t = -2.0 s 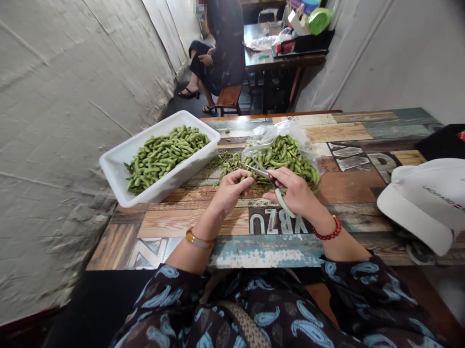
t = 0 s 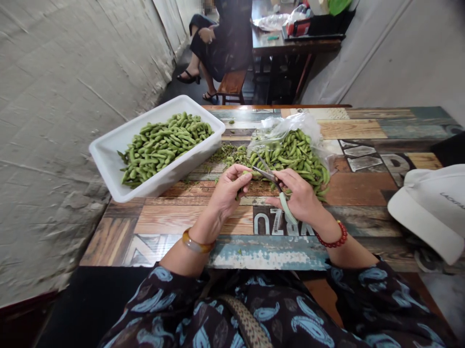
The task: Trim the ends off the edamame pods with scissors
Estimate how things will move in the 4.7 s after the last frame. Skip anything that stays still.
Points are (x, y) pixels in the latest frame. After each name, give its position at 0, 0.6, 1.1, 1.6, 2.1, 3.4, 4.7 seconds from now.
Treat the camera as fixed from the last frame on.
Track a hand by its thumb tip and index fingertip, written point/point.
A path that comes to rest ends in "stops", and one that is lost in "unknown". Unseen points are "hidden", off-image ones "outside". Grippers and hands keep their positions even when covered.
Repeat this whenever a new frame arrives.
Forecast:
handful of green edamame pods: (243, 178) (244, 180) (235, 169) (238, 172) (242, 175) stops
left hand: (255, 175)/(248, 175) (253, 175)/(249, 173) (249, 168)/(246, 169) (256, 179)/(259, 179) (256, 171)/(251, 172) (259, 179)/(257, 177) (254, 175)/(245, 171)

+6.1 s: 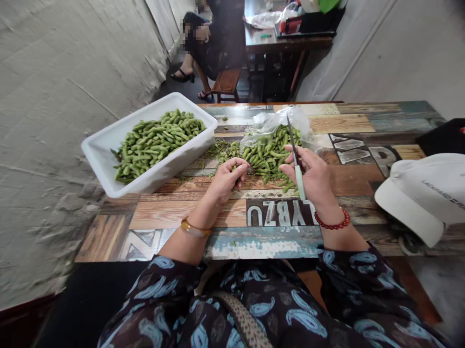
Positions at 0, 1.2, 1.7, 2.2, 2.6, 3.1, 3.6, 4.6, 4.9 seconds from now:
scissors with pale green handles: (296, 159) (276, 173) (272, 177) (271, 179) (271, 180) (279, 172) (272, 173) (269, 176) (275, 171)
handful of green edamame pods: (237, 171) (242, 173) (241, 175) (238, 176) (238, 177) (237, 173) (233, 173) (241, 180) (237, 176)
left hand: (251, 165)/(247, 168) (260, 171)/(256, 171) (260, 176)/(262, 177) (256, 179)/(258, 182) (257, 180)/(261, 181) (255, 175)/(251, 173) (245, 164)/(238, 162) (253, 167)/(246, 170) (244, 163)/(244, 163)
right hand: (279, 167)/(284, 148) (265, 187)/(266, 166) (264, 193)/(261, 171) (264, 198)/(259, 174) (264, 200)/(259, 176) (267, 182)/(268, 165) (263, 190)/(262, 167) (260, 190)/(259, 170) (264, 183)/(266, 163)

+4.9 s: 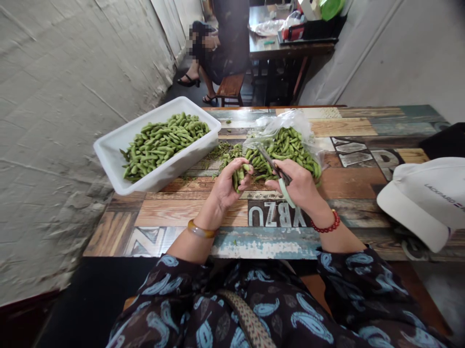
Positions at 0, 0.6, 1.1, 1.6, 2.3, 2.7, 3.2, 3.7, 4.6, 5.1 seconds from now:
scissors with pale green handles: (277, 172) (280, 169) (302, 156) (304, 155) (296, 160) (289, 166) (281, 174) (281, 172) (268, 179) (272, 177)
handful of green edamame pods: (239, 176) (165, 107) hidden hidden hidden hidden hidden hidden hidden hidden
handful of green edamame pods: hidden hidden hidden hidden (256, 174) (254, 174) (252, 176) (249, 175) stops
left hand: (246, 164)/(246, 163) (184, 101)/(177, 106) (252, 159)/(254, 159) (282, 172)/(286, 165) (259, 172)/(260, 169) (256, 173)/(256, 169) (254, 169)/(255, 167) (253, 168)/(254, 164) (262, 178)/(260, 178) (257, 173)/(254, 173)
right hand: (265, 183)/(268, 164) (268, 178)/(271, 161) (287, 162)/(290, 147) (289, 160)/(292, 145) (282, 166)/(286, 150) (275, 174)/(277, 156) (268, 179)/(268, 162) (268, 180)/(269, 162) (260, 198)/(258, 173) (262, 189)/(262, 169)

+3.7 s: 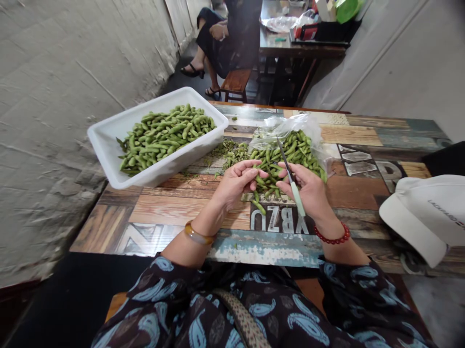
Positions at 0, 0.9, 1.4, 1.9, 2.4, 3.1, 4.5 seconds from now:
scissors with pale green handles: (290, 177) (275, 183) (280, 181) (277, 179) (276, 180) (284, 179) (274, 184)
handful of green edamame pods: (257, 178) (254, 178) (256, 178) (251, 173) (251, 174) (248, 169) (248, 178)
left hand: (262, 171)/(262, 166) (271, 182)/(268, 181) (266, 176)/(262, 176) (257, 168)/(252, 167) (259, 171)/(255, 170) (251, 165)/(250, 164) (267, 183)/(264, 181)
right hand: (276, 184)/(278, 166) (265, 201)/(265, 176) (269, 192)/(270, 172) (267, 196)/(269, 171) (267, 197)/(267, 171) (271, 189)/(274, 170) (265, 202)/(265, 176)

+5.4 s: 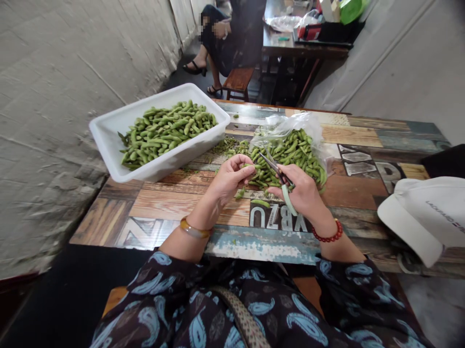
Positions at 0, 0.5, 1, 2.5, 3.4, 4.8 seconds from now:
scissors with pale green handles: (280, 177) (275, 179) (275, 180) (273, 180) (268, 187) (269, 184)
handful of green edamame pods: (245, 169) (247, 172) (248, 173) (237, 174) (240, 179) (244, 181)
left hand: (259, 168)/(250, 167) (262, 172)/(253, 170) (264, 173)/(255, 174) (255, 179)/(250, 178) (260, 185)/(258, 187) (263, 182)/(266, 186)
right hand: (269, 190)/(272, 167) (264, 196)/(265, 172) (264, 196)/(265, 173) (263, 199)/(265, 172) (261, 203)/(259, 179) (262, 197)/(260, 172)

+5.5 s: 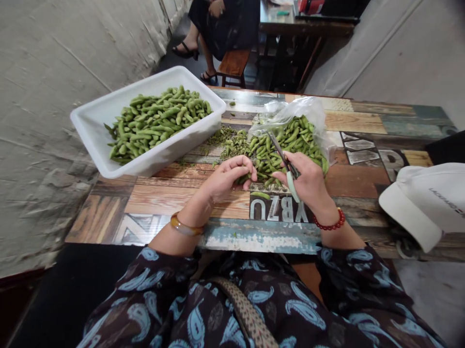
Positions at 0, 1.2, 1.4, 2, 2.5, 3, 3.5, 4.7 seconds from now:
scissors with pale green handles: (286, 165) (273, 173) (271, 174) (270, 178) (270, 179) (274, 171) (272, 172) (287, 165)
handful of green edamame pods: (243, 179) (238, 170) (238, 172) (237, 172) (238, 172) (233, 169) (239, 173) (249, 163)
left hand: (254, 169)/(251, 173) (257, 172)/(257, 174) (256, 174)/(259, 173) (255, 176)/(259, 178) (256, 177)/(253, 178) (244, 161)/(236, 160) (253, 165)/(245, 165) (252, 168)/(256, 162)
right hand: (273, 175)/(277, 154) (264, 190)/(263, 166) (264, 192)/(262, 168) (265, 195)/(261, 172) (265, 193)/(261, 173) (265, 186)/(265, 163) (263, 188)/(263, 164) (274, 174)/(276, 155)

